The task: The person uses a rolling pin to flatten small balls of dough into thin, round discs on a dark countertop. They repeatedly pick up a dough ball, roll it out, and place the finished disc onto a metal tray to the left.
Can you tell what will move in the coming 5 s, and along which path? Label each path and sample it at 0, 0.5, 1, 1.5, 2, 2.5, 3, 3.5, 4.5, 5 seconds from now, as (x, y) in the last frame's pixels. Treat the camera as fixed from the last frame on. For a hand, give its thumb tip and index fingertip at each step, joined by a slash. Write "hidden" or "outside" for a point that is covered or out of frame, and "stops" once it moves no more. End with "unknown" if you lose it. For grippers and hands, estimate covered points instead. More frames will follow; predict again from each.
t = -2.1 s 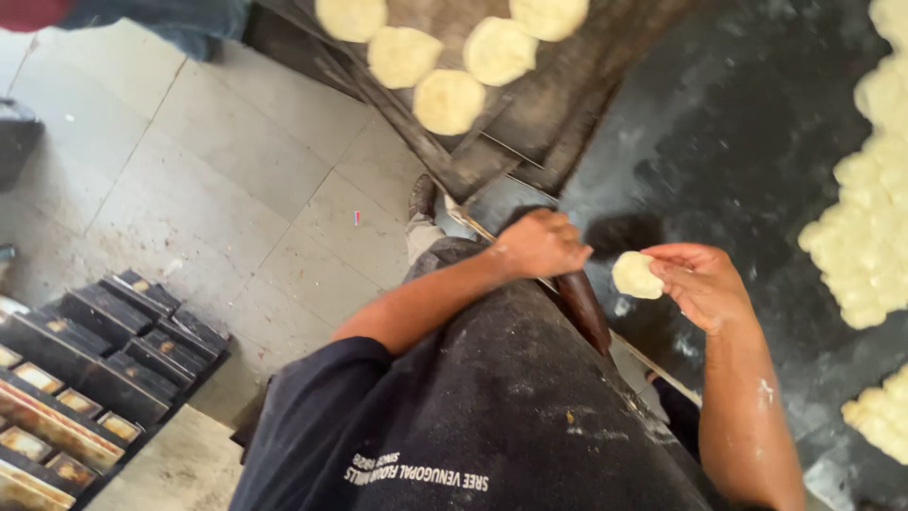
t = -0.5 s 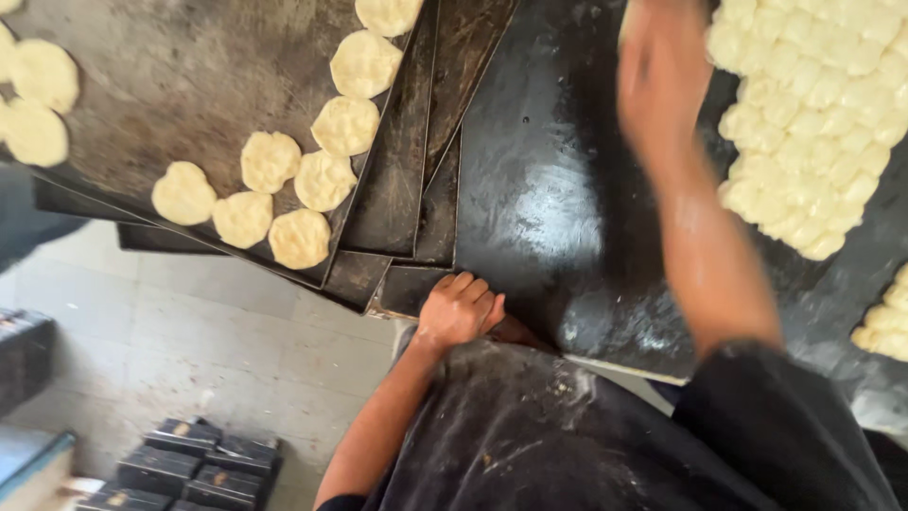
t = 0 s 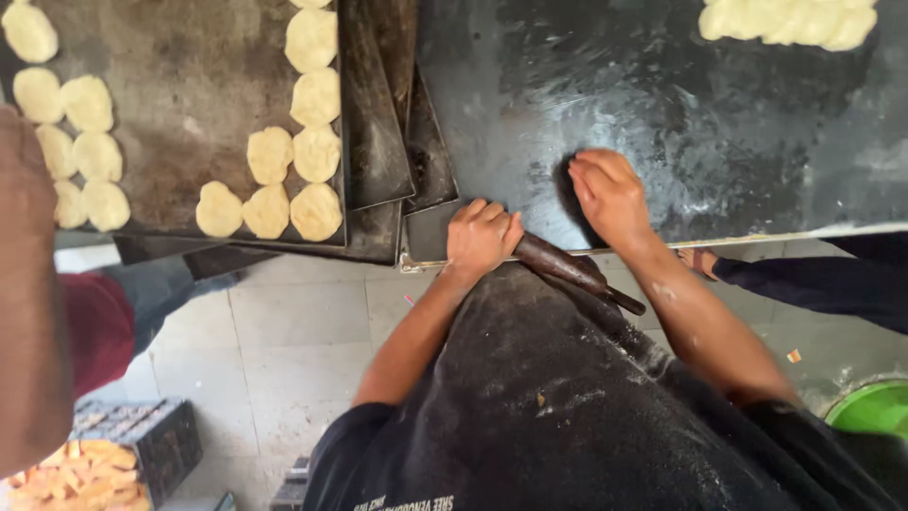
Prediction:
dark wooden rolling pin: (550, 261) (554, 273) (573, 211) (552, 271) (545, 254) (538, 249) (531, 245) (532, 247) (553, 287) (574, 192)
pale dough piece: hidden (603, 201) (587, 213) (585, 219) (398, 169) (227, 111) stops
pale dough piece: hidden hidden hidden hidden hidden hidden hidden outside (598, 192) (584, 209)
left hand: (522, 223)/(506, 237) (518, 223)/(503, 239) (523, 195)/(510, 206) (513, 234)/(499, 246) (531, 220)/(513, 232) (531, 218)/(514, 227) (519, 223)/(506, 234) (507, 219)/(493, 233) (518, 235)/(502, 251) (521, 176)/(509, 190)
right hand: (572, 178)/(574, 164) (567, 250)/(588, 203) (627, 186)/(631, 191) (582, 213)/(585, 198) (421, 160)/(406, 154) (252, 64)/(223, 71) outside outside (562, 243)/(588, 185) (631, 162)/(636, 171)

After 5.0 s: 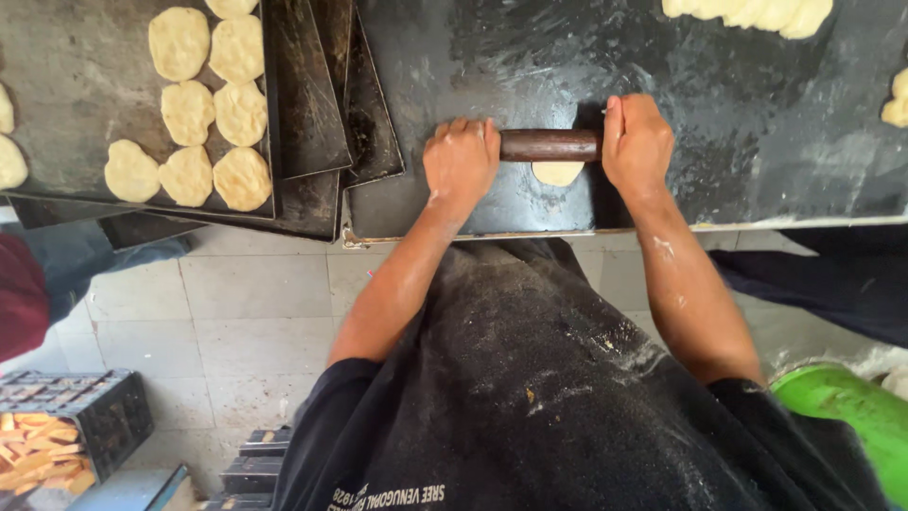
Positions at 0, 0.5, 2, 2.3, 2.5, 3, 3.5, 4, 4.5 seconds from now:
dark wooden rolling pin: (548, 145) (500, 225) (488, 186) (503, 204) (505, 213) (503, 259) (506, 230) (525, 191) (490, 256)
pale dough piece: (558, 163) (535, 172) outside stops
pale dough piece: hidden hidden hidden hidden (519, 101) (534, 133) (547, 161) (538, 166) (549, 187)
left hand: (493, 127)/(481, 142) (459, 188)/(444, 205) (463, 173)/(451, 192) (465, 185)/(451, 202) (468, 188)/(452, 206) (475, 207)/(458, 223) (464, 189)/(451, 208) (472, 169)/(463, 178) (451, 213)/(436, 228)
right hand: (607, 112)/(611, 122) (532, 170)/(535, 157) outside outside (520, 89)/(510, 55) (540, 165)/(540, 124) (525, 209)/(537, 174) (571, 153)/(580, 155) (543, 183)/(542, 165)

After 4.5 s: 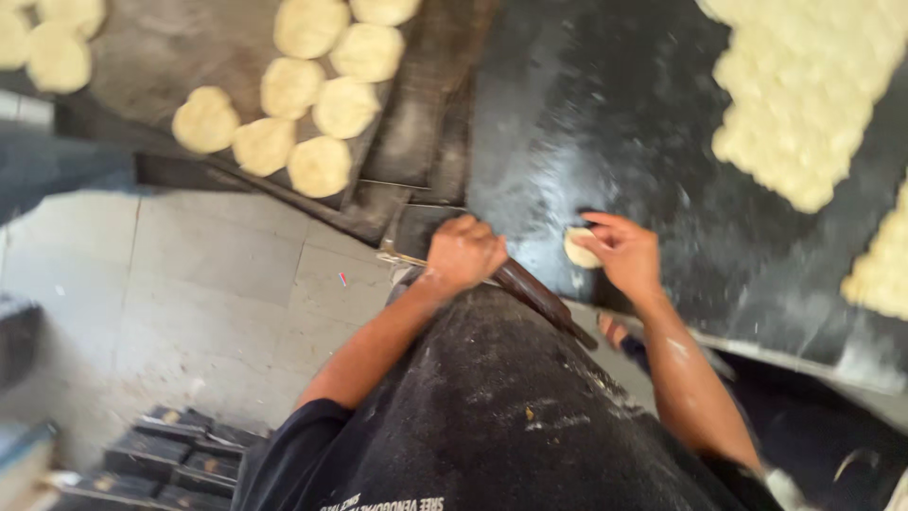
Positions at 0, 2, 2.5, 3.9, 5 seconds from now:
dark wooden rolling pin: (526, 290) (547, 241) (532, 283) (550, 256) (542, 216)
pale dough piece: (582, 247) outside stops
left hand: (503, 243)/(485, 252) (510, 210)/(493, 223) (512, 236)/(492, 243) (518, 220)/(501, 226) (519, 197)/(498, 206)

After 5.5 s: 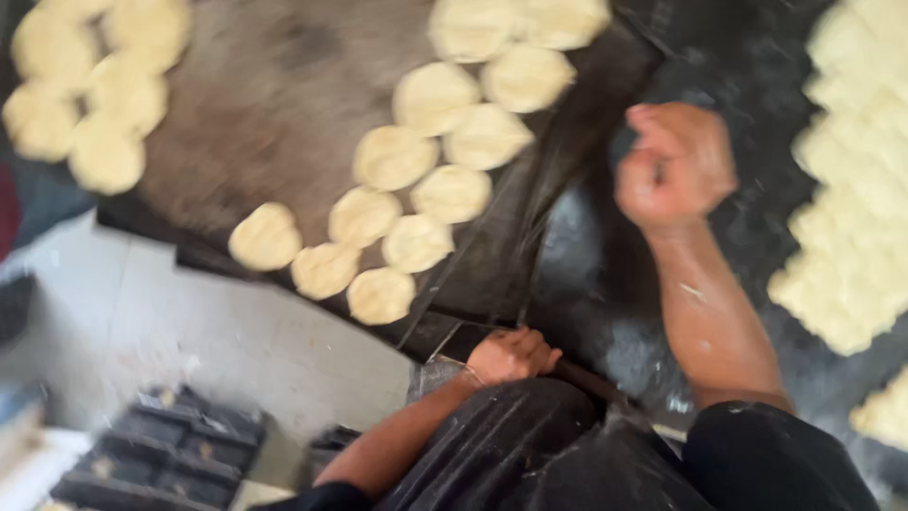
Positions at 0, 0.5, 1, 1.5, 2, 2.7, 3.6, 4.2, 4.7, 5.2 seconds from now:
dark wooden rolling pin: (582, 380) (569, 399) (549, 433) (546, 434) (601, 363) (515, 425) (538, 407) (539, 392) (540, 405) (532, 431)
pale dough piece: hidden hidden hidden (616, 375) (600, 375) (582, 386) (283, 175) (271, 184) stops
pale dough piece: hidden hidden hidden hidden hidden hidden hidden hidden (691, 275) (643, 317)
left hand: (557, 353)/(534, 357) (545, 364)/(525, 370) (541, 382)/(514, 387) (538, 379)/(513, 385) (567, 330)/(548, 328) (498, 379)/(477, 379) (529, 376)/(506, 370) (516, 366)/(496, 373) (516, 373)/(497, 380) (521, 377)/(497, 383)
right hand: (653, 119)/(639, 107) (801, 181)/(822, 159) (612, 351)/(622, 343) (570, 402)/(622, 370) (659, 366)/(657, 377) (584, 378)/(588, 360) (325, 204)/(283, 200) (723, 144)/(736, 133) (695, 279)/(717, 258) (605, 382)/(613, 365)

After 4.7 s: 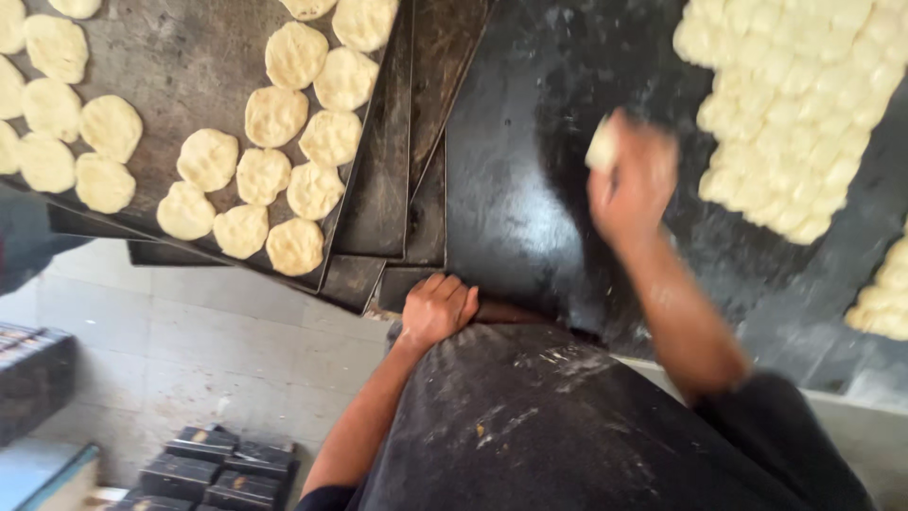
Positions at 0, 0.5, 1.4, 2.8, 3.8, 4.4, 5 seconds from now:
dark wooden rolling pin: (506, 314) (509, 343) (537, 278) (499, 309) (500, 324) (495, 354) (487, 341)
pale dough piece: (603, 148) (578, 205) (541, 287) (192, 70) (172, 81) stops
left hand: (477, 289)/(462, 301) (485, 295)/(465, 306) (492, 252)/(479, 258) (487, 277)/(469, 284) (469, 291)/(452, 302) (473, 305)/(454, 312) (469, 293)/(445, 303)
right hand: (604, 147)/(612, 119) (565, 280)/(565, 259) (597, 264)/(599, 274) (218, 90)/(179, 92) unknown

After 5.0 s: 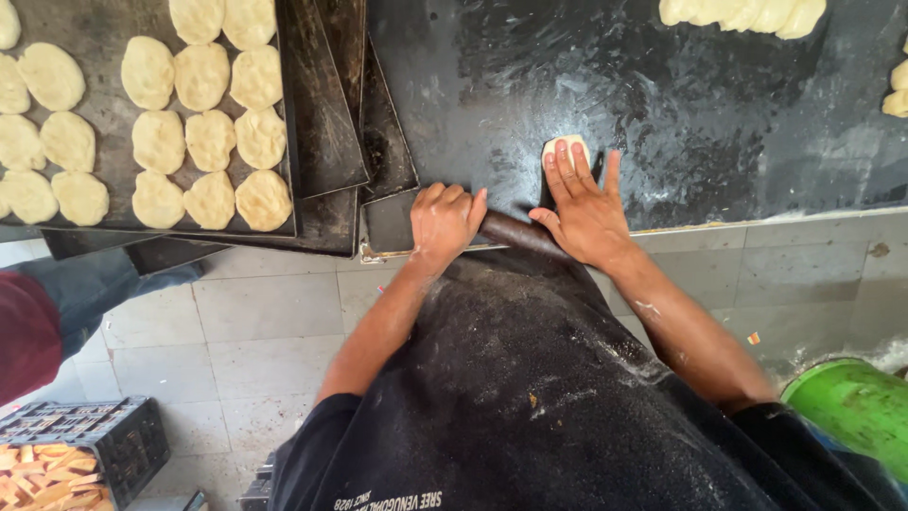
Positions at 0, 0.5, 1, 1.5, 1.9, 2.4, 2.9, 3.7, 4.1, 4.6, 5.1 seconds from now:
dark wooden rolling pin: (518, 234) (541, 173) (507, 244) (492, 214) (492, 205) (492, 178) (503, 197) (503, 233) (503, 227) (523, 176) (500, 232)
pale dough piece: (565, 156) (556, 170) (550, 193) (387, 95) outside outside outside outside outside hidden hidden
pale dough piece: hidden hidden hidden hidden hidden hidden hidden hidden (549, 151) (540, 159) (548, 175)
left hand: (485, 192)/(466, 211) (493, 158)/(481, 171) (465, 211)/(450, 225) (465, 192)/(451, 202) (470, 186)/(454, 200) (463, 172)/(453, 185) (464, 184)/(449, 200) (465, 191)/(451, 207) (459, 183)/(447, 204) (477, 158)/(466, 167) (456, 202)/(444, 216)
right hand: (532, 213)/(552, 155) (594, 141)/(600, 146) (541, 195)/(536, 181) (361, 93)/(343, 86) outside outside unknown

